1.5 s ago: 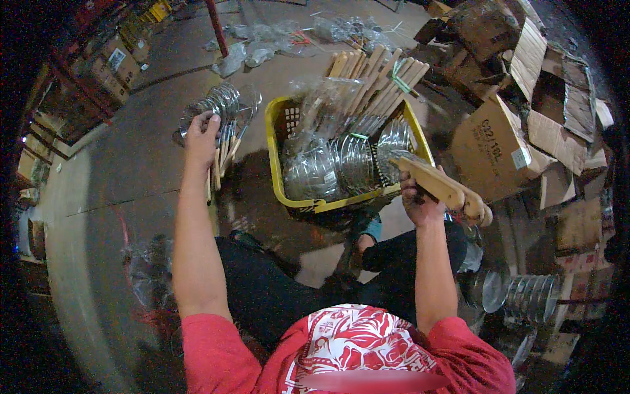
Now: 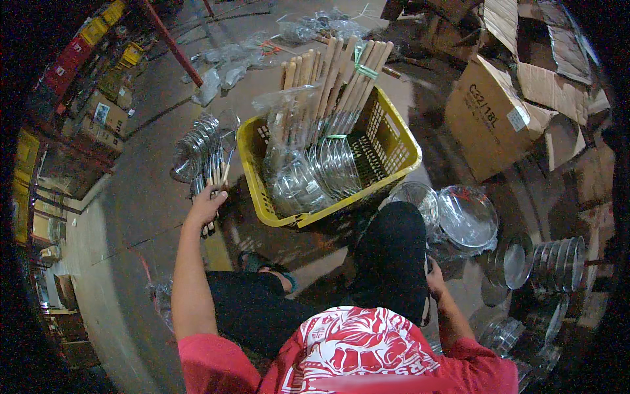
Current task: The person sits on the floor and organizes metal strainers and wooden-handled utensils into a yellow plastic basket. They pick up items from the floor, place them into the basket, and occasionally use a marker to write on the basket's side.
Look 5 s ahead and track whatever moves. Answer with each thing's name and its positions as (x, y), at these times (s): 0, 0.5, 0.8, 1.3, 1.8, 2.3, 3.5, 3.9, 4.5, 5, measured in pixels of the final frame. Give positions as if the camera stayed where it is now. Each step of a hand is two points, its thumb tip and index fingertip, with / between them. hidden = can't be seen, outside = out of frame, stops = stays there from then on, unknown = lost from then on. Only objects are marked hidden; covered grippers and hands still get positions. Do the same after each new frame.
yellow plastic basket: (330, 158) (330, 158) (330, 158) (330, 158) (330, 158) (330, 158) (304, 190) (309, 190) (312, 189) (316, 192)
bunch of wooden-handled wire skimmers: (421, 227) (457, 223) (432, 249) hidden hidden hidden hidden hidden hidden hidden
small bunch of wooden-handled wire skimmers: (197, 185) (197, 185) (197, 185) (197, 185) (197, 185) (194, 188) (199, 228) (202, 230) (185, 211) (200, 211)
left hand: (226, 195)/(218, 188) (229, 191)/(222, 184) (204, 205)/(200, 200) (189, 248)/(183, 246) (215, 232)/(203, 235) (219, 219)/(199, 224) (231, 266)/(231, 265) (227, 257)/(223, 257) (209, 233)/(205, 237) (224, 222)/(215, 228)
right hand: (416, 274)/(428, 255) (460, 260)/(459, 247) (428, 279)/(433, 267) (426, 288)/(423, 279) (446, 266)/(445, 262) (466, 174)/(467, 174) (363, 132)/(373, 115) (368, 133)/(375, 115) stops

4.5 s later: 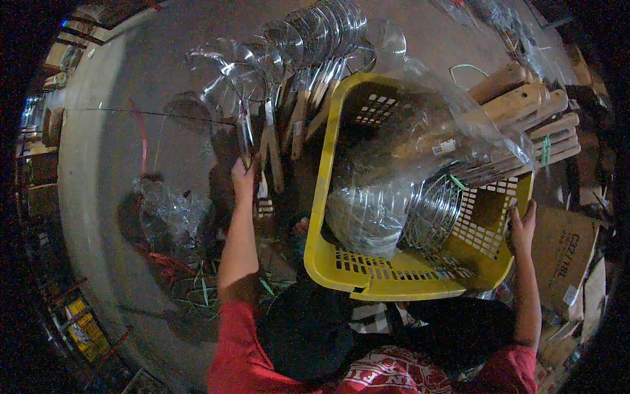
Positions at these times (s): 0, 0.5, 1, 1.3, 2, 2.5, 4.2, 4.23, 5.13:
yellow plastic basket: (415, 193) (414, 195) (410, 199) (407, 191) (445, 236) (445, 236) (431, 212) (432, 212) (420, 212)
small bunch of wooden-handled wire skimmers: (242, 118) (259, 117) (259, 139) (232, 175) (497, 381) (510, 308) (485, 186) (486, 187) (485, 181)
left hand: (257, 157)/(246, 156) (279, 144)/(261, 142) (262, 158)/(262, 153) (250, 205)/(241, 192) outside/(379, 390) outside/(499, 370) (372, 202)/(361, 159) (374, 203)/(363, 160) (351, 181)/(322, 134)
right hand: (515, 207)/(530, 197) (515, 210)/(530, 199) (513, 207)/(530, 197) (506, 200)/(523, 191) (534, 319)/(561, 319) (471, 283)/(482, 268) (494, 177)/(508, 180) (502, 173)/(518, 178) (539, 147)/(546, 124)

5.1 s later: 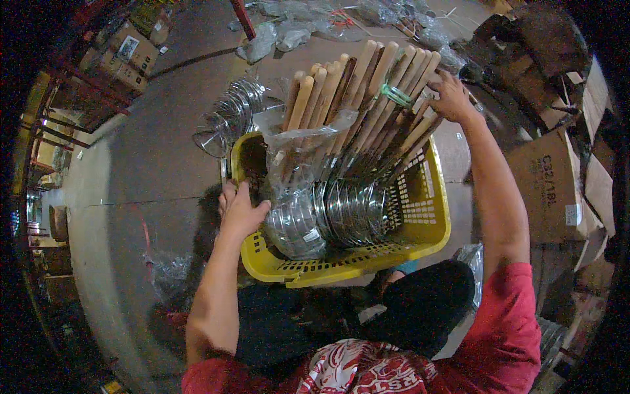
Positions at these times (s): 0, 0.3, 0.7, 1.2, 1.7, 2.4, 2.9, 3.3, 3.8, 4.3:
small bunch of wooden-handled wire skimmers: (402, 163) (398, 158) (397, 157) (395, 162) (390, 160) stops
left hand: (264, 204)/(238, 181) (263, 202)/(231, 185) (265, 201)/(228, 183) (265, 201)/(227, 181) (266, 200)/(226, 177) (266, 198)/(230, 184) (266, 199)/(227, 179) (265, 201)/(226, 180) (265, 200)/(230, 187) (264, 201)/(228, 186)
right hand: (432, 102)/(430, 79) (416, 101)/(416, 76) (416, 112)/(448, 109) (365, 183)/(381, 184) (367, 198)/(376, 183) (365, 200)/(372, 179) (366, 188)/(384, 169) (408, 135)/(407, 133) (397, 140)/(403, 140) (397, 141)/(387, 143)

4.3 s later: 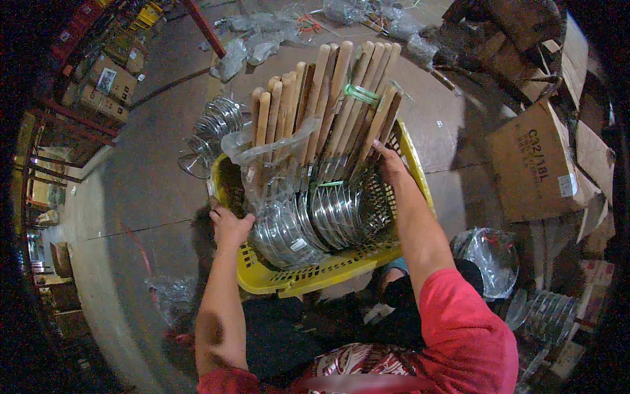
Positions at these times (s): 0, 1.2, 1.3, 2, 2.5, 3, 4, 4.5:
small bunch of wooden-handled wire skimmers: (366, 158) (369, 161) (368, 161) (385, 164) (392, 158) (392, 161) (396, 158) (398, 160)
left hand: (250, 217)/(214, 207) (257, 216)/(218, 204) (259, 219)/(220, 202) (241, 203)/(225, 194) (232, 226)/(223, 227) (239, 213)/(228, 215) (237, 212)/(220, 209) (241, 205)/(230, 201)
right hand: (373, 139)/(364, 143) (378, 148)/(369, 151) (376, 152)/(367, 155) (384, 165)/(373, 170) (384, 164)/(378, 168) stops

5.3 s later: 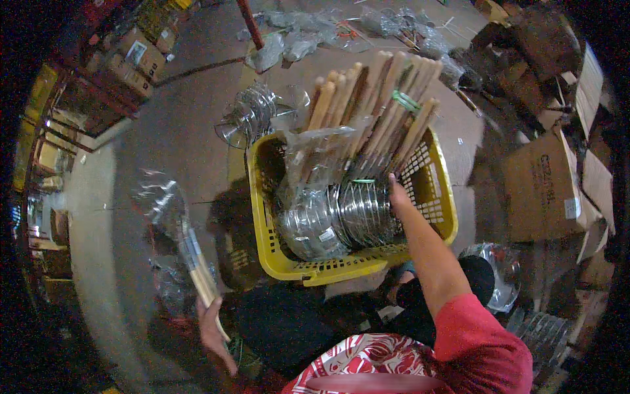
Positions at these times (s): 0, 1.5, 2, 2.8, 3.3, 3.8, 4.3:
small bunch of wooden-handled wire skimmers: (189, 246) (401, 193) (416, 203) (449, 208) (423, 174) (408, 172) (413, 176)
left hand: (217, 303)/(208, 292) (307, 276)/(323, 216) (408, 268)/(390, 232) unknown
right hand: (391, 170)/(385, 180) (388, 227)/(421, 177) (382, 222)/(400, 189) (397, 211)/(407, 190) (410, 190)/(417, 181) (387, 195)/(394, 190) (391, 185)/(394, 186)

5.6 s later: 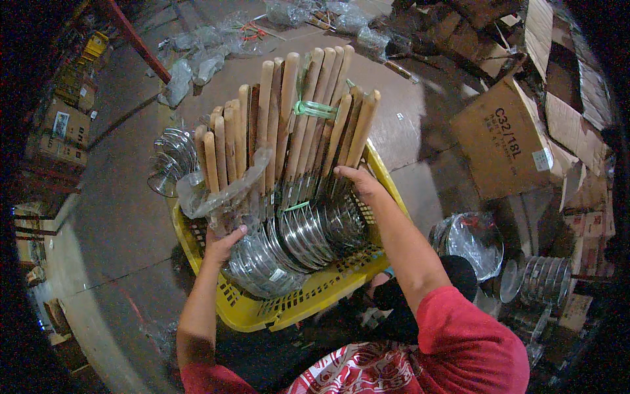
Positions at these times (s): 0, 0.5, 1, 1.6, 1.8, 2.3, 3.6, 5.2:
small bunch of wooden-handled wire skimmers: (345, 177) (335, 186) (332, 185) (332, 182) (334, 182) stops
pair of wooden-handled wire skimmers: hidden hidden hidden hidden hidden (163, 216) (195, 209) (105, 200)
plastic-wrapped bundle of skimmers: (236, 205) (240, 204) (234, 201) (230, 201) (235, 208) (230, 222) stops
left hand: (245, 229)/(232, 212) (248, 226)/(226, 206) (241, 229)/(221, 208) (237, 230)/(220, 212) (242, 228)/(223, 209) (221, 231)/(199, 198) (226, 235)/(211, 238) (157, 292)/(140, 255)
right hand: (334, 170)/(330, 166) (325, 189)/(318, 192) (326, 179)/(317, 181) (325, 174)/(315, 183) (326, 180)/(321, 184) (384, 164)/(394, 151) (391, 182)/(396, 180) (335, 180)/(332, 146)

